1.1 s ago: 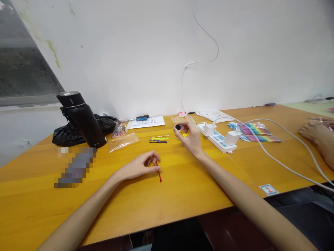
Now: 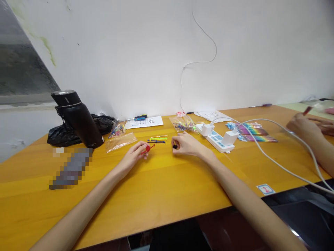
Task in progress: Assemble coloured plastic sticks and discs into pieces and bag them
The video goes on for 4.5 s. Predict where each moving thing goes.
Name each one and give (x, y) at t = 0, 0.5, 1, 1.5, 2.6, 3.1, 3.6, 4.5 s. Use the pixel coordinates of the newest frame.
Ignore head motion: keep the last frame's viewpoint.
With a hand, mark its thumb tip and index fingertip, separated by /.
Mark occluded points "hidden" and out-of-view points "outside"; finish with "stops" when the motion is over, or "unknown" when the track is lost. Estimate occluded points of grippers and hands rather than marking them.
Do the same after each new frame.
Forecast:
red plastic stick: (149, 149) (153, 149) (154, 148) (157, 143) (159, 144) (161, 141) (159, 144) (157, 137)
red plastic disc: (148, 149) (151, 147) (153, 147) (157, 149) hidden (154, 151) (150, 150) (143, 148)
left hand: (148, 146)/(149, 148) (150, 148)/(151, 145) (152, 151)/(153, 147) (158, 144)/(156, 148) (159, 146)/(161, 150) (156, 149)/(157, 150) (157, 146)/(155, 149) (153, 143)/(153, 143)
right hand: (174, 150)/(174, 147) (162, 144)/(163, 144) (155, 150)/(152, 146) (158, 147)/(156, 142) (160, 145)/(158, 147) (163, 144)/(160, 144) (162, 145)/(160, 145) (168, 135)/(168, 139)

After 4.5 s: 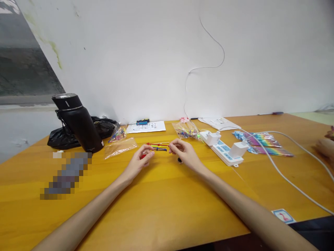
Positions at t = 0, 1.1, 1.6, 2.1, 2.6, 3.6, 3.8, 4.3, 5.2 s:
red plastic stick: (158, 146) (165, 141) (161, 143) (159, 142) (159, 149) (158, 150) hidden hidden (158, 151)
red plastic disc: (142, 156) (149, 164) (149, 164) (150, 165) (151, 167) (152, 161) (152, 154) (158, 158) (177, 141)
left hand: (154, 152)/(153, 151) (159, 163)/(161, 165) (159, 164)/(161, 166) (159, 165)/(161, 166) (159, 167)/(162, 169) (155, 161)/(159, 158) (156, 157)/(157, 152) (160, 161)/(164, 155) (159, 158)/(162, 157)
right hand: (170, 145)/(170, 148) (176, 139)/(175, 137) (173, 142)/(172, 140) (170, 146)/(170, 143) (170, 150)/(168, 150) (167, 153)/(162, 152) (163, 156)/(155, 151) (161, 161)/(155, 155) (175, 143)/(177, 139)

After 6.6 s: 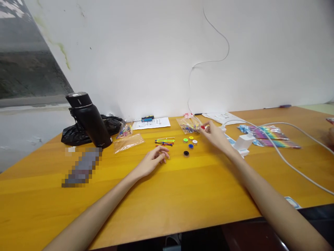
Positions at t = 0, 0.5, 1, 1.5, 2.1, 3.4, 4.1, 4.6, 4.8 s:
black plastic disc: (186, 153) (186, 153) (186, 153) hidden hidden hidden (186, 153) (168, 155) (162, 149)
red plastic disc: (203, 128) (200, 139) stops
left hand: (166, 154)/(169, 153) (167, 155)/(169, 154) (166, 156)/(170, 154) (156, 152)/(159, 152) (156, 152)/(160, 152) (155, 152)/(160, 152) (156, 152)/(160, 152) (167, 155)/(169, 151) (163, 149)/(162, 148)
right hand: (201, 129)/(203, 128) (200, 141)/(199, 140) (188, 137)/(189, 140) (168, 162)/(172, 165) (169, 162)/(169, 163) (168, 161)/(168, 162) (185, 155)/(181, 152) (169, 159)/(166, 155) (176, 149)/(171, 147)

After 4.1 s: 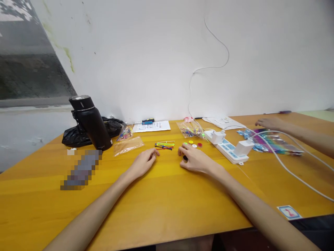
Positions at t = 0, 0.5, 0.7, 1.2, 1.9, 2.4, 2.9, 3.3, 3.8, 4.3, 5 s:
black plastic disc: (185, 158) (167, 160) (161, 153) (159, 151) (160, 152) (162, 155) (165, 158) (161, 154) (164, 154) (163, 149) (162, 149)
red plastic stick: (165, 148) (165, 148) (165, 148) (165, 148) (167, 151) (169, 156) stops
black plastic stick: (163, 147) (163, 147) (163, 147) (163, 147) (167, 151) (169, 152) (171, 148) (175, 137) (164, 146) (162, 149) (160, 150)
left hand: (155, 155)/(159, 156) (167, 160)/(168, 155) (162, 153)/(162, 151) (160, 150)/(160, 150) (162, 152)/(161, 152) (164, 155)/(164, 154) (166, 162)/(167, 161) (162, 154)/(163, 153) (165, 154)/(166, 152) (162, 151)/(164, 145) (163, 151)/(164, 147)
right hand: (185, 160)/(181, 157) (168, 163)/(165, 160) (176, 153)/(171, 151) (176, 153)/(172, 151) (176, 151)/(175, 151) (176, 151)/(176, 154) (181, 148)/(179, 150) (182, 141)/(183, 142) (171, 150)/(168, 148) (168, 153)/(167, 152) (166, 157)/(165, 157)

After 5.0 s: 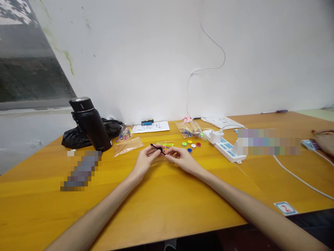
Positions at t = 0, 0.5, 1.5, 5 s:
black plastic disc: (161, 149) (160, 148) (170, 139) (119, 167)
black plastic stick: (159, 149) (158, 148) (170, 139) (119, 167)
left hand: (162, 150)/(163, 147) (161, 149)/(162, 147) (165, 160)/(169, 161) unknown
right hand: (165, 156)/(164, 156) (164, 158)/(164, 162) (168, 151)/(168, 157) (173, 152)/(169, 153)

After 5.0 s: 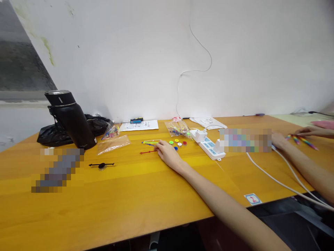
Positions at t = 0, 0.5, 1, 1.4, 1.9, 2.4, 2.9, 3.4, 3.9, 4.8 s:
blue plastic disc: (176, 148) (176, 148) (175, 149) (174, 149) (163, 144) (146, 152) (149, 157) (148, 157) (146, 154) (144, 150)
blue plastic stick: (150, 144) (150, 144) (150, 144) (150, 144) (150, 144) (150, 145) (151, 146) (154, 147) (158, 141) (142, 148)
right hand: (159, 149)/(155, 151) (158, 149)/(155, 151) (161, 149)/(158, 150) (173, 151)/(171, 149) (165, 148)/(161, 146) (153, 152)/(148, 149) (158, 149)/(155, 148) (161, 147)/(161, 149) (159, 142)/(160, 143) (147, 153)/(146, 156)

